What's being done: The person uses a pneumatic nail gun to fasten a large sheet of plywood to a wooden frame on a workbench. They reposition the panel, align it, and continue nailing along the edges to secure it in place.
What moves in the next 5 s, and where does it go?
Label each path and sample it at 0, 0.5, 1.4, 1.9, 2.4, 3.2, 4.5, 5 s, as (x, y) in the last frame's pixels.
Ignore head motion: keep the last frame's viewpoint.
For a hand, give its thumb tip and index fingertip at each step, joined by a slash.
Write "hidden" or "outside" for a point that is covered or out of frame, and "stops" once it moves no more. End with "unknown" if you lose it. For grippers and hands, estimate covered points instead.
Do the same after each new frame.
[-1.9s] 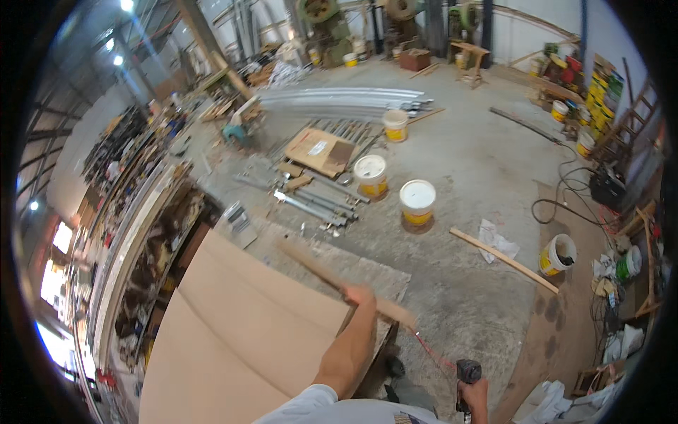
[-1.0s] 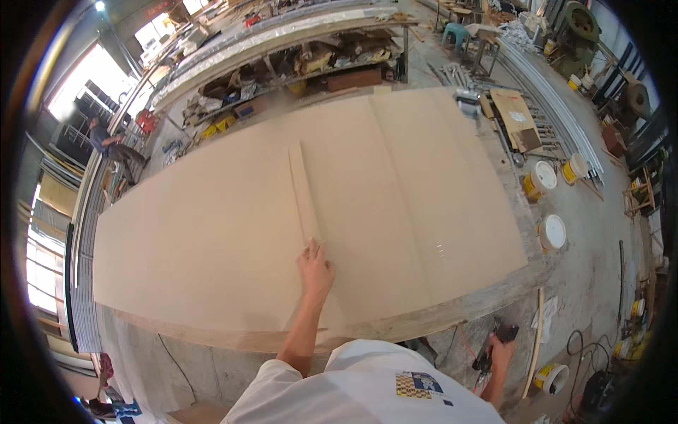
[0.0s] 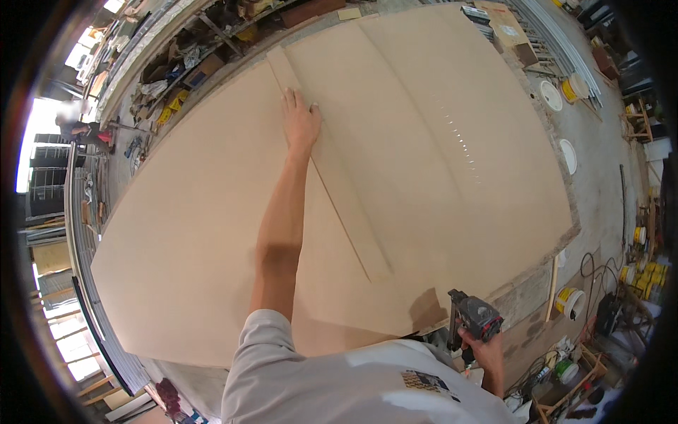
narrow plywood strip: (322, 159) (329, 162) (325, 157) (319, 153) (319, 156) (318, 130) (321, 143) (318, 141)
pneumatic nail gun: (474, 319) (417, 300) (380, 295) (378, 298) (378, 298) (393, 300) (389, 297) (431, 278)
left hand: (313, 104)/(294, 90) (316, 106)/(300, 90) (318, 101)/(303, 86) (312, 99)/(297, 84) (311, 107)/(299, 91) (303, 73)/(289, 64) (311, 91)/(293, 77) (309, 92)/(293, 77)
right hand: (461, 331)/(466, 315) (413, 318)/(420, 306) (385, 316)/(394, 286) (385, 321)/(392, 289) (385, 319)/(393, 290) (394, 326)/(402, 295) (395, 315)/(401, 293) (426, 284)/(420, 281)

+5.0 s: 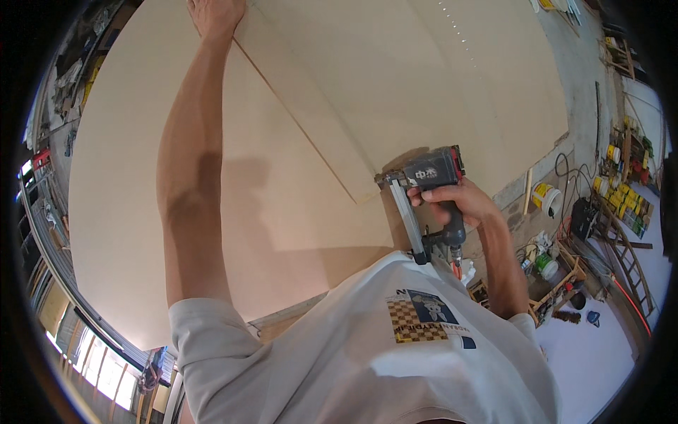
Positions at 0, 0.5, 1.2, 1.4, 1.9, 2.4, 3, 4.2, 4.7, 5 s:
narrow plywood strip: (250, 37) (251, 36) (252, 37) (252, 37) (262, 38) (264, 38) (256, 39) (262, 50) (272, 62) (271, 64)
pneumatic nail gun: (429, 185) (427, 181) (401, 218) (381, 219) (383, 215) (385, 215) (381, 220) (381, 219) stops
left hand: outside outside outside outside outside outside outside outside (273, 29)/(237, 15) (272, 28)/(238, 15)
right hand: (425, 195)/(415, 189) (429, 192)/(416, 188) (404, 239)/(403, 217) (396, 245)/(395, 211) (398, 236)/(396, 208) (397, 236)/(398, 213) (394, 244)/(395, 213) (393, 239)/(397, 213) (397, 233)/(395, 210) (393, 235)/(395, 208)

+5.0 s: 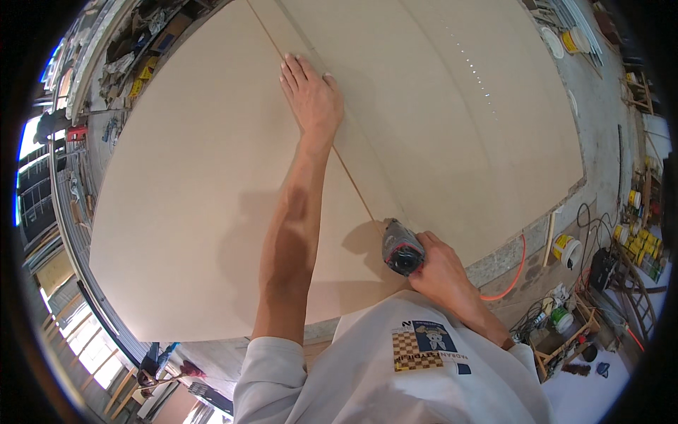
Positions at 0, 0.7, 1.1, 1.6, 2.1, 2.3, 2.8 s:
narrow plywood strip: (323, 106) (324, 107) (323, 108) (317, 88) (318, 85) (326, 85) (321, 73)
pneumatic nail gun: (403, 248) (402, 248) (402, 249) (407, 248) (435, 165) (369, 31) outside
left hand: (326, 75)/(298, 57) (325, 74)/(300, 57) (324, 74)/(299, 57) (302, 51)/(287, 35) (303, 47)/(285, 29) stops
right hand: (412, 267)/(416, 243) (411, 267)/(416, 244) (410, 266)/(415, 245) (416, 263)/(419, 250) (418, 173)/(420, 166) (347, 32)/(353, 40) outside

